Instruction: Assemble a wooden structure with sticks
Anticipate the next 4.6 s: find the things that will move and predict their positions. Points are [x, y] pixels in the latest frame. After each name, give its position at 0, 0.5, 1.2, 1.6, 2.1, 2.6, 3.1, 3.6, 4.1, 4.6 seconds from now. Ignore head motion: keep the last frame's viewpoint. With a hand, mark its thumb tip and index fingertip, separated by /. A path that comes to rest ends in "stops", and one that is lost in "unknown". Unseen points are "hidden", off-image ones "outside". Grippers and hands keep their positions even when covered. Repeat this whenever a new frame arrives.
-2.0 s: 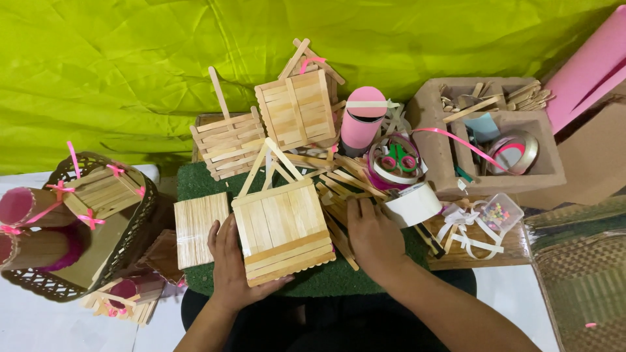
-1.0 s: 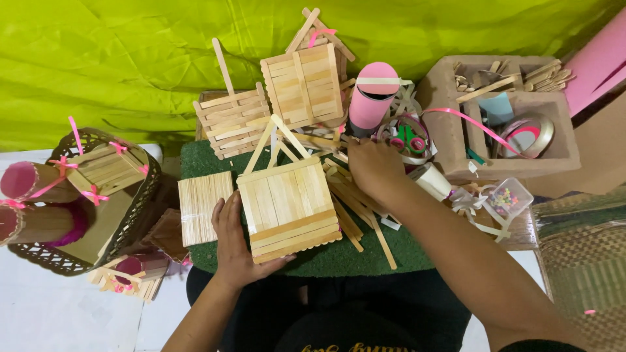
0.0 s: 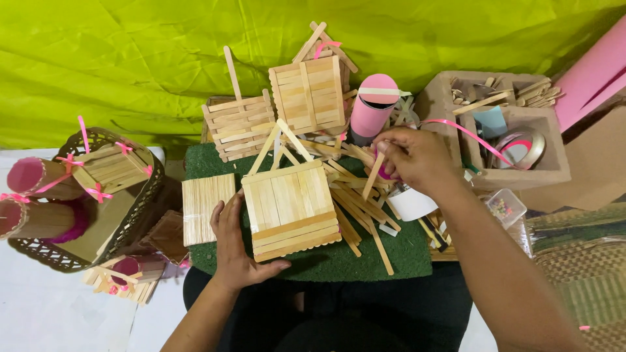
white tape roll: [412, 203] [412, 203] [412, 203] [408, 209] [421, 166] [406, 132] [405, 141] stops
left hand: [294, 264]/[237, 199] [292, 266]/[236, 200] [290, 267]/[232, 200] [285, 269]/[235, 203] [284, 262]/[234, 201] [285, 259]/[235, 200] stops
right hand: [382, 147]/[375, 145] [371, 180]/[368, 179] [371, 176]/[376, 186] [414, 215]/[396, 178] [419, 187]/[421, 141] [400, 163]/[405, 127] [398, 194]/[381, 168] [387, 181]/[385, 176] [425, 195]/[421, 193] [414, 187]/[412, 187]

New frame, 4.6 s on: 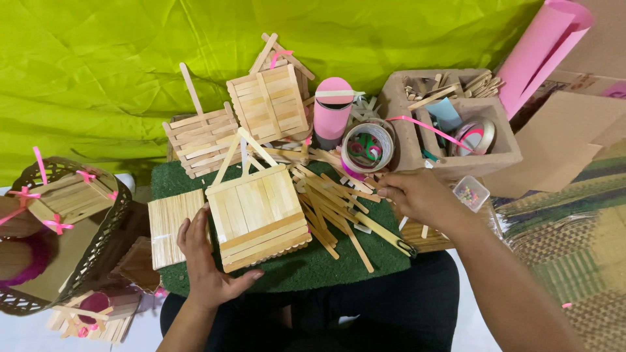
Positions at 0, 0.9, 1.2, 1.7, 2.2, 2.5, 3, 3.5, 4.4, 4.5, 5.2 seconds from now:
wooden popsicle stick: hidden hidden hidden hidden [343, 176] [343, 166] [336, 162] hidden hidden hidden hidden
wooden popsicle stick: hidden hidden hidden hidden hidden hidden hidden hidden [317, 168] [319, 165] [250, 238]
left hand: [261, 272]/[206, 216] [263, 272]/[206, 216] [262, 271]/[206, 217] [260, 273]/[204, 217] [256, 272]/[200, 218] [255, 272]/[199, 217] [257, 271]/[200, 217] [257, 271]/[199, 217] [253, 292]/[190, 223] [247, 296]/[191, 225] [206, 252]/[210, 240]
right hand: [381, 191]/[381, 191] [407, 208]/[397, 198] [413, 202]/[395, 193] [376, 189]/[381, 186] [345, 174]/[337, 175] [344, 164]/[345, 174] [349, 182]/[332, 176] [339, 193]/[330, 183] [332, 185]/[333, 176] [333, 180]/[334, 173] [295, 224]/[289, 220]

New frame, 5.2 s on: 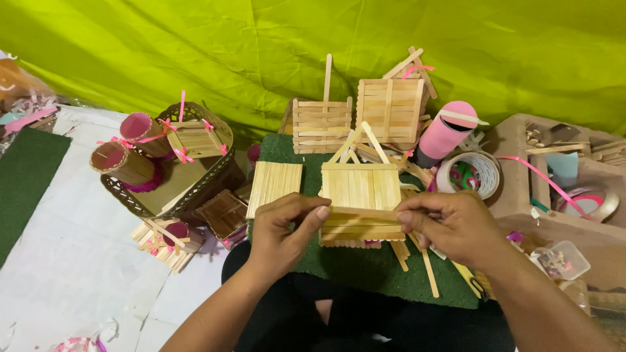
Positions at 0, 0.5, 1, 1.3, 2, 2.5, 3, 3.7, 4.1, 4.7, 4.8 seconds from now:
left hand: [328, 209]/[332, 200] [327, 200]/[320, 211] [330, 201]/[320, 212] [329, 200]/[319, 211] [328, 201]/[318, 212] [329, 203]/[319, 213] [330, 205]/[319, 213] [350, 240]/[349, 210] stops
right hand: [402, 215]/[395, 210] [402, 206]/[399, 194] [406, 212]/[403, 200] [408, 209]/[408, 198] [401, 211]/[403, 206] [399, 207]/[401, 205] [397, 207]/[402, 206] [397, 208]/[402, 204] [410, 214]/[401, 201] [403, 227]/[399, 208] [402, 227]/[398, 208]

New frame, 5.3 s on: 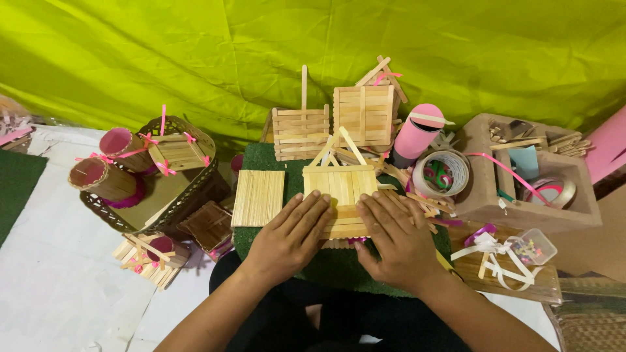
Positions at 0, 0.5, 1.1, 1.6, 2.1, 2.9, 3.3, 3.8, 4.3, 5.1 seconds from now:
popsicle-stick house: [341, 199] [341, 199] [341, 199] [341, 199] [341, 199] [348, 207] [351, 201] stops
left hand: [334, 231]/[335, 210] [328, 227]/[338, 213] [330, 230]/[338, 217] [330, 230]/[338, 216] [325, 248]/[293, 221] [316, 241]/[304, 215] [329, 240]/[312, 205] [329, 258]/[315, 208] [328, 257]/[316, 208] [329, 263]/[304, 218]
right hand: [355, 239]/[354, 205] [368, 228]/[351, 207] [365, 232]/[349, 211] [365, 231]/[347, 211] [388, 243]/[392, 227] [363, 242]/[382, 256] [367, 238]/[383, 241] [374, 238]/[387, 245] [376, 238]/[387, 245] [385, 247]/[392, 208]

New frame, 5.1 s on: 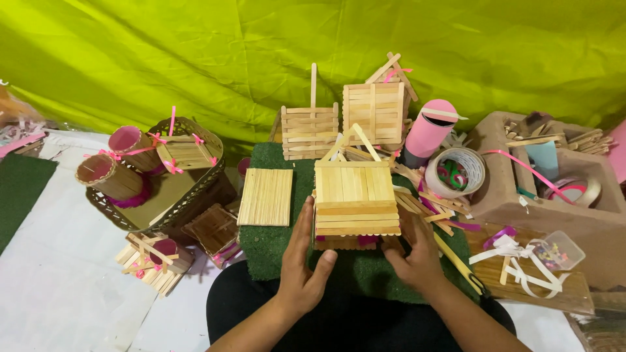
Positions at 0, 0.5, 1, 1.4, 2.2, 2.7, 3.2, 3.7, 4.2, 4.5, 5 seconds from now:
left hand: [331, 250]/[308, 207] [326, 241]/[312, 204] [329, 244]/[310, 207] [331, 245]/[312, 208] [320, 214]/[328, 198] [304, 220]/[304, 198] [317, 241]/[303, 252] [318, 251]/[307, 252] [312, 247]/[302, 254] [318, 246]/[306, 248] [316, 242]/[308, 241]
right hand: [387, 243]/[393, 204] [377, 261]/[381, 219] [387, 258]/[402, 202] [395, 249]/[402, 206] [394, 226]/[387, 209] [403, 214]/[395, 204] [382, 252]/[381, 268] [379, 256]/[374, 251] [371, 254]/[370, 241] [369, 254]/[367, 244] [370, 245]/[374, 237]

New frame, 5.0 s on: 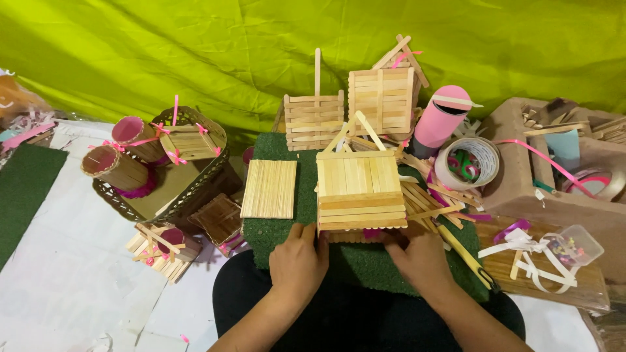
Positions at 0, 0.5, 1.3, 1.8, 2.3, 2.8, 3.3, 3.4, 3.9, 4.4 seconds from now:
popsicle-stick house: [360, 191] [365, 194] [370, 195] [373, 198] [382, 191] [385, 188] [373, 192] [372, 190] [363, 189] [344, 230]
wooden popsicle stick: [360, 198] [366, 201] [371, 201] [377, 206] [402, 193] [403, 186] [380, 195] [379, 192] [365, 193] hidden
left hand: [325, 233]/[316, 231] [323, 238]/[322, 232] [315, 222]/[317, 226] [318, 215]/[317, 229] [322, 210]/[323, 221] [328, 215]/[326, 227] [316, 204]/[317, 226] [315, 203]/[319, 225] [307, 208]/[321, 213] [322, 212]/[327, 201]
right hand: [381, 236]/[385, 228] [387, 233]/[387, 213] [375, 227]/[388, 223] [375, 223]/[389, 223] [372, 226]/[381, 234] [381, 230]/[382, 223] [383, 231]/[388, 226] [383, 228]/[387, 223] [381, 229]/[381, 210] [384, 230]/[381, 223]

